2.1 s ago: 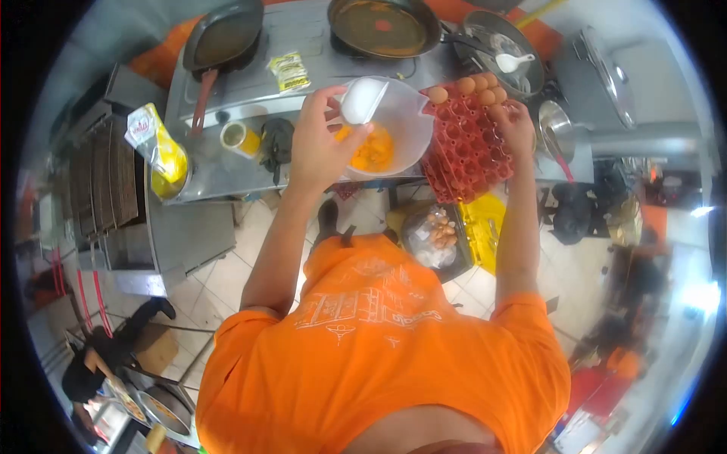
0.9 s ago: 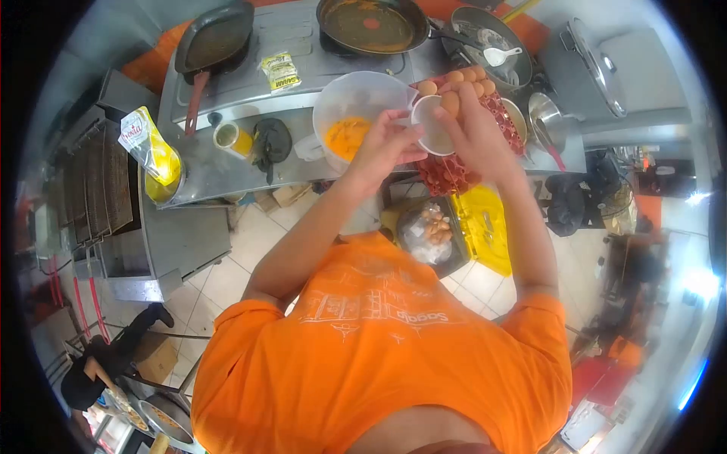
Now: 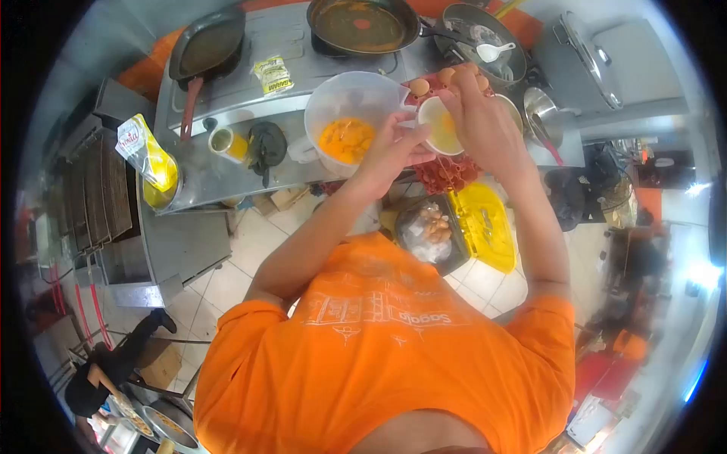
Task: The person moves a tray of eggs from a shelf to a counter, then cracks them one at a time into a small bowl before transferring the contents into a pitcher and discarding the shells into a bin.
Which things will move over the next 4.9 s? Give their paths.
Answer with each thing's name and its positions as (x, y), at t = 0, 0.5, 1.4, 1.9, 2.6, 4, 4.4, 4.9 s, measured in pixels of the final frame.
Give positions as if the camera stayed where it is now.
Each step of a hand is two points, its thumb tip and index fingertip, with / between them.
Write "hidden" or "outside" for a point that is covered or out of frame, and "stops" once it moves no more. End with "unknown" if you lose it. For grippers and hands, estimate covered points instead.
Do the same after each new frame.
small white bowl: (442, 126) (447, 124) (340, 97) (352, 99) (411, 115) (344, 95) (341, 97) (351, 94)
brown egg: (459, 91) (488, 146) hidden hidden hidden hidden hidden hidden
brown egg: (482, 83) (482, 83) (501, 84) (403, 149) (431, 112) hidden hidden hidden
brown egg: (448, 76) (448, 76) (448, 76) (448, 76) (448, 76) (448, 76) (448, 75) (399, 147)
left hand: (427, 124)/(420, 116) (430, 122)/(428, 119) (345, 118)/(324, 88) (355, 110)/(329, 88) (398, 117)/(387, 104) (336, 105)/(316, 86) (348, 118)/(324, 88) (356, 107)/(330, 85)
right hand: (447, 91)/(456, 83) (479, 147)/(480, 131) (506, 72)/(503, 67) (394, 155)/(395, 133) (423, 121)/(425, 92) (485, 115)/(489, 100) (455, 71)/(451, 54) (399, 153)/(397, 132)

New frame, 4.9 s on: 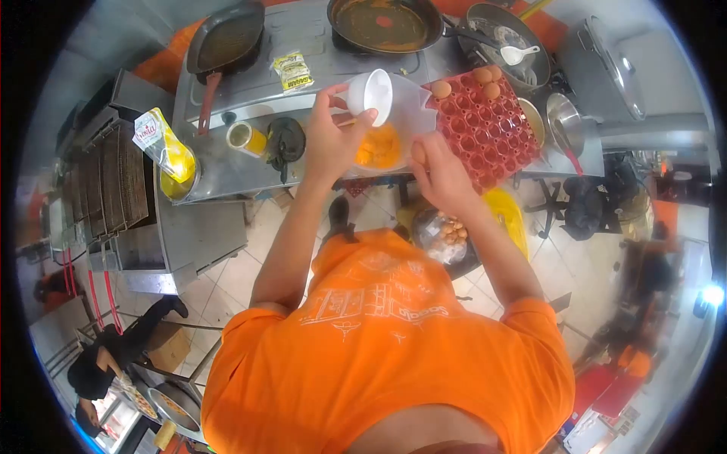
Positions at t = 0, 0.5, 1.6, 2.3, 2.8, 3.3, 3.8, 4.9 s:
small white bowl: (370, 96) (452, 127) (433, 115) (371, 94) (376, 93) (367, 92) (406, 108) (373, 94)
brown egg: (418, 153) (472, 106) (493, 229) hidden hidden hidden hidden hidden
brown egg: (491, 91) (491, 91) (491, 91) (493, 88) (412, 156) (426, 149) (429, 90) (482, 226)
left hand: (375, 111)/(349, 87) (435, 122)/(430, 113) (411, 119)/(406, 97) (356, 107)/(343, 81) (372, 116)/(355, 81) (373, 110)/(352, 78) (385, 106)/(382, 95) (357, 96)/(350, 85)
right hand: (417, 159)/(416, 137) (460, 107)/(465, 89) (513, 220)/(514, 195) (488, 90)/(496, 76) (411, 163)/(411, 140) (415, 153)/(419, 131) (415, 93)/(421, 68) (514, 193)/(517, 170)

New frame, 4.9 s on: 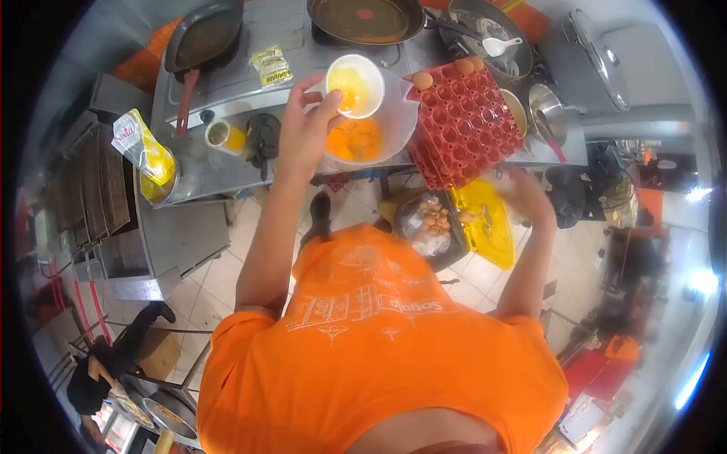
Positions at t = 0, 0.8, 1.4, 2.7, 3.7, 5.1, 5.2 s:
small white bowl: (353, 86) (338, 96) (375, 97) (368, 87) (348, 91) (411, 112) (420, 113)
brown egg: (465, 67) (431, 123) (429, 137) (460, 220) hidden hidden hidden
brown egg: (476, 64) (476, 64) (476, 64) (476, 64) (409, 148) (417, 77) (426, 78)
left hand: (337, 88)/(330, 78) (343, 111)/(318, 83) (366, 100)/(349, 85) (347, 89)/(339, 76) (349, 102)/(327, 76) (391, 105)/(388, 90) (402, 106)/(396, 94)
right hand: (498, 183)/(500, 161) (421, 123)/(425, 104) (414, 137)/(425, 113) (490, 175)/(491, 169) (394, 151)/(402, 125) (408, 82)/(422, 63) (420, 87)/(430, 64)

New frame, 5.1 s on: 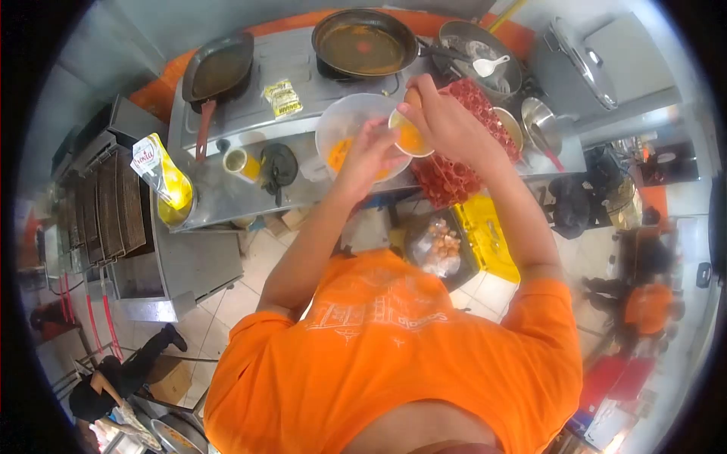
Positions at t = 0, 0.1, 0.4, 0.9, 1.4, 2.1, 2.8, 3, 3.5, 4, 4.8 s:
small white bowl: (411, 132) (419, 132) (409, 121) (366, 117) (355, 119) (368, 122) (439, 134) (452, 139) (412, 117) (369, 119) (377, 119)
red plastic egg tray: (459, 141) (459, 141) (459, 141) (459, 141) (459, 141) (459, 141) (459, 141) (459, 141) (459, 141) (470, 132) (486, 270)
brown egg: (413, 100) (422, 99) (486, 160) hidden hidden hidden hidden hidden hidden hidden hidden
brown egg: (421, 105) (421, 105) (421, 105) (421, 105) (422, 104) (403, 166) (453, 107) (467, 108) (494, 223) hidden hidden
left hand: (393, 127)/(390, 115) (403, 126)/(397, 118) (387, 120)/(388, 115) (369, 132)/(344, 100) (361, 136)/(332, 104) (365, 129)/(341, 111) (424, 129)/(418, 119) (438, 133)/(431, 125) (393, 118)/(392, 110) (379, 137)/(354, 105) (375, 131)/(349, 103)
right hand: (406, 104)/(416, 87) (416, 107)/(423, 87) (484, 165)/(480, 143) (476, 143)/(480, 130) (425, 98)/(428, 88) (400, 170)/(404, 149) (447, 110)/(455, 94) (462, 114)/(471, 96) (493, 214)/(500, 196) (501, 153)/(498, 158) (517, 291)/(514, 295)

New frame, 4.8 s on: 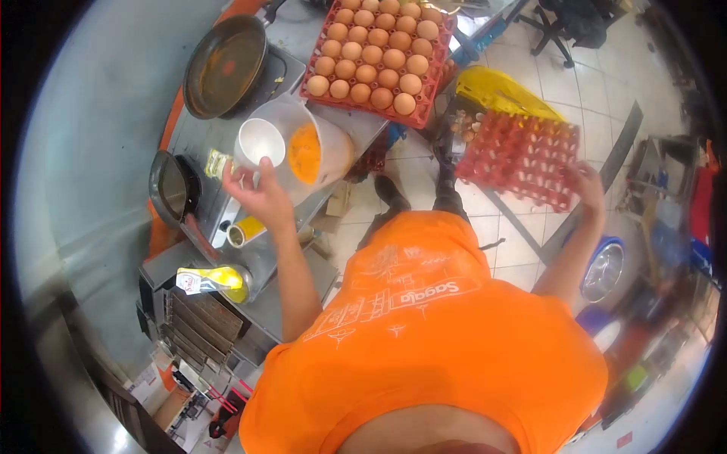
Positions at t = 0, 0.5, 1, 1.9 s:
red plastic egg tray: (518, 158) (394, 153) (392, 162) (380, 155)
right hand: (568, 161)/(568, 165) (420, 152)/(427, 154) (413, 162)/(417, 158) (415, 178)/(423, 180)

